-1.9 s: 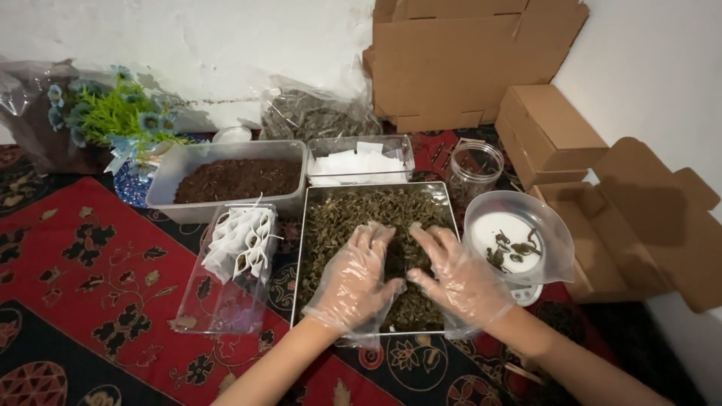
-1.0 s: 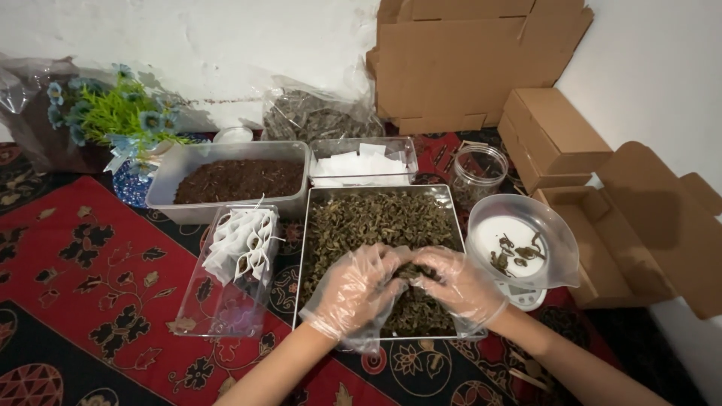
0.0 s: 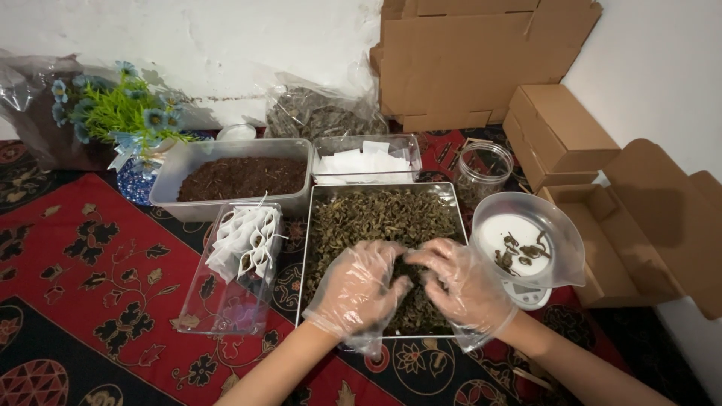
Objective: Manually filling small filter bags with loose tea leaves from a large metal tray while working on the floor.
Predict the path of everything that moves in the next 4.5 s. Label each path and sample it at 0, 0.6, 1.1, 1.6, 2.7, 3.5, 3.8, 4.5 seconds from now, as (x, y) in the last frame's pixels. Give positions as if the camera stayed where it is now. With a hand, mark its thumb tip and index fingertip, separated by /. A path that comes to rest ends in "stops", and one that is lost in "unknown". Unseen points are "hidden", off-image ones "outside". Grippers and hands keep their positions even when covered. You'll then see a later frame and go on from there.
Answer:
left hand: (404, 279)/(402, 257) (396, 287)/(383, 277) (397, 280)/(398, 273) (403, 281)/(411, 262) (402, 283)/(413, 234) (408, 278)/(416, 243) (406, 283)/(413, 237) (401, 275)/(411, 235)
right hand: (430, 272)/(413, 264) (424, 266)/(412, 260) (436, 267)/(415, 253) (417, 281)/(413, 266) (425, 268)/(422, 259) (419, 283)/(418, 274) (420, 285)/(409, 277) (511, 220)/(508, 219)

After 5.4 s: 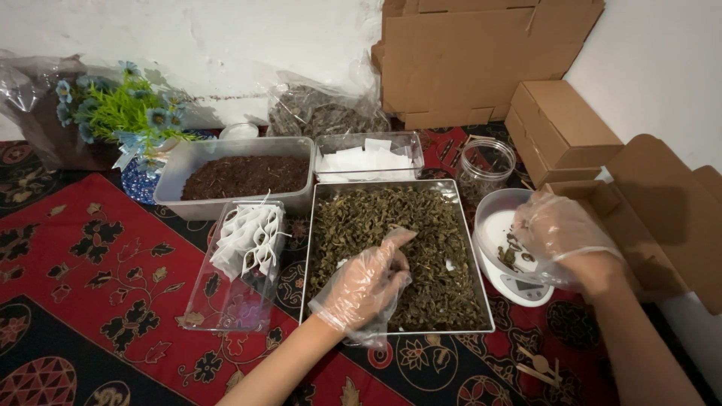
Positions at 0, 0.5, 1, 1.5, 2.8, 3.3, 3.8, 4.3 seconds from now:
left hand: (404, 275)/(417, 236) (406, 275)/(418, 238) (407, 274)/(417, 236) (405, 276)/(415, 237) (409, 271)/(414, 241) (382, 244)/(394, 224) (353, 250)/(363, 219) (372, 241)/(379, 219)
right hand: (517, 225)/(521, 235) (553, 240)/(533, 225) (520, 171)/(515, 165) (547, 265)/(510, 248) (495, 251)/(481, 242) (418, 285)/(412, 258) (381, 315)/(358, 307) (411, 264)/(402, 258)

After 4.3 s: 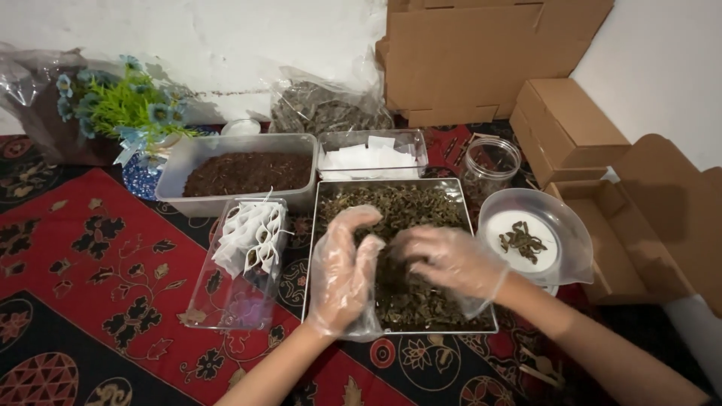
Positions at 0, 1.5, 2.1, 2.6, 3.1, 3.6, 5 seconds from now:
left hand: (373, 238)/(381, 217) (408, 291)/(408, 277) (408, 287)/(414, 253) (411, 288)/(419, 248) (412, 281)/(422, 248) (416, 280)/(418, 259) (404, 291)/(405, 265)
right hand: (412, 262)/(403, 255) (420, 280)/(427, 272) (442, 258)/(436, 252) (426, 276)/(426, 274) (446, 262)/(439, 256) (484, 239)/(471, 233) (434, 281)/(424, 270)

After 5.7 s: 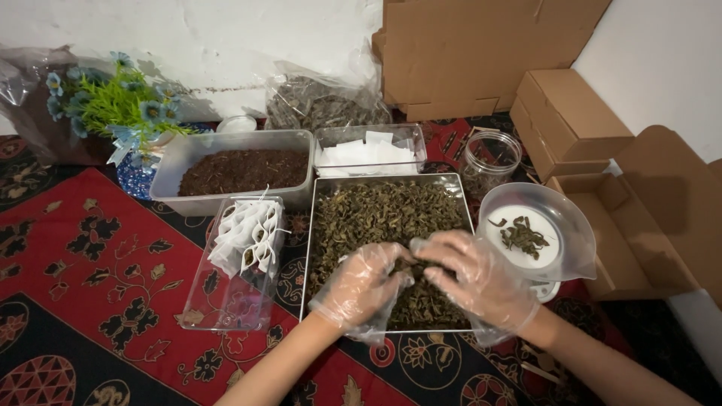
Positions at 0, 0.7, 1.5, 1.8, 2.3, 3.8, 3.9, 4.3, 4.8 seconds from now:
left hand: (408, 279)/(410, 269) (412, 278)/(419, 255) (415, 277)/(420, 254) (413, 278)/(421, 252) (412, 283)/(420, 252) (407, 267)/(410, 242) (420, 278)/(412, 243) (429, 299)/(413, 229) (402, 286)/(400, 260)
right hand: (434, 265)/(420, 249) (428, 283)/(419, 272) (426, 283)/(423, 271) (424, 286)/(420, 277) (429, 273)/(424, 264) (571, 241)/(525, 214) (544, 273)/(500, 223) (432, 274)/(427, 236) (428, 269)/(421, 257)

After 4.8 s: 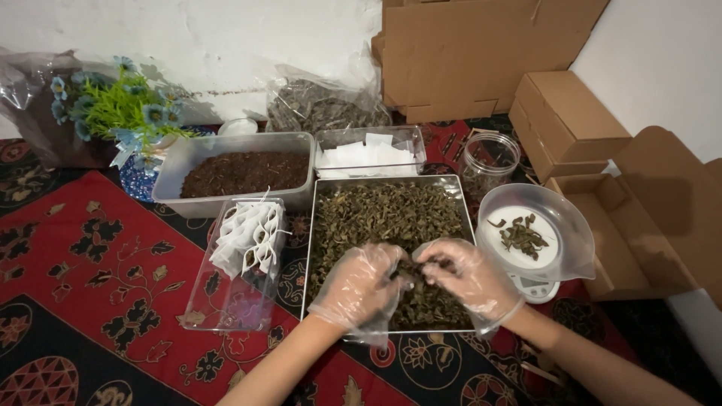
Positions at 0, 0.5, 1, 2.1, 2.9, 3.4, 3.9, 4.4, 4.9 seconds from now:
left hand: (402, 286)/(400, 261) (402, 275)/(402, 265) (401, 278)/(404, 264) (411, 286)/(402, 278) (410, 278)/(407, 260) (408, 275)/(411, 259) (406, 269)/(409, 248) (404, 244)/(404, 229) (355, 173)/(347, 154)
right hand: (428, 269)/(421, 258) (425, 271)/(419, 249) (434, 263)/(428, 250) (436, 273)/(433, 268) (452, 260)/(447, 257) (525, 221)/(528, 222) (460, 255)/(451, 246) (430, 282)/(428, 274) (431, 286)/(429, 277)

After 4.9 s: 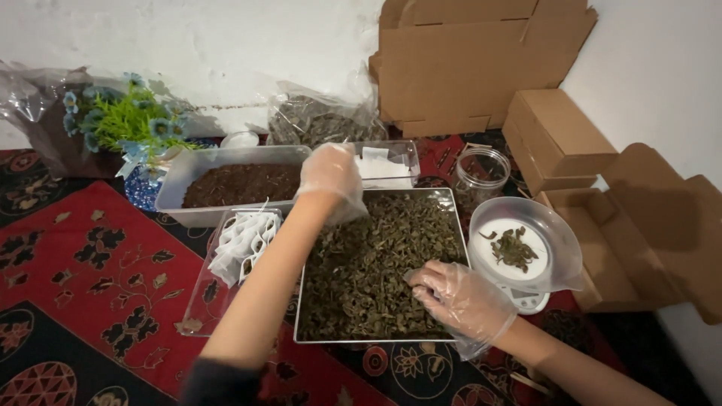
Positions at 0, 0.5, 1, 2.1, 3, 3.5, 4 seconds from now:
left hand: (348, 184)/(341, 166) (351, 171)/(341, 174) (345, 156)/(346, 155) (415, 278)/(410, 267) (404, 287)/(404, 283) (403, 293)/(406, 289) (406, 293)/(408, 289)

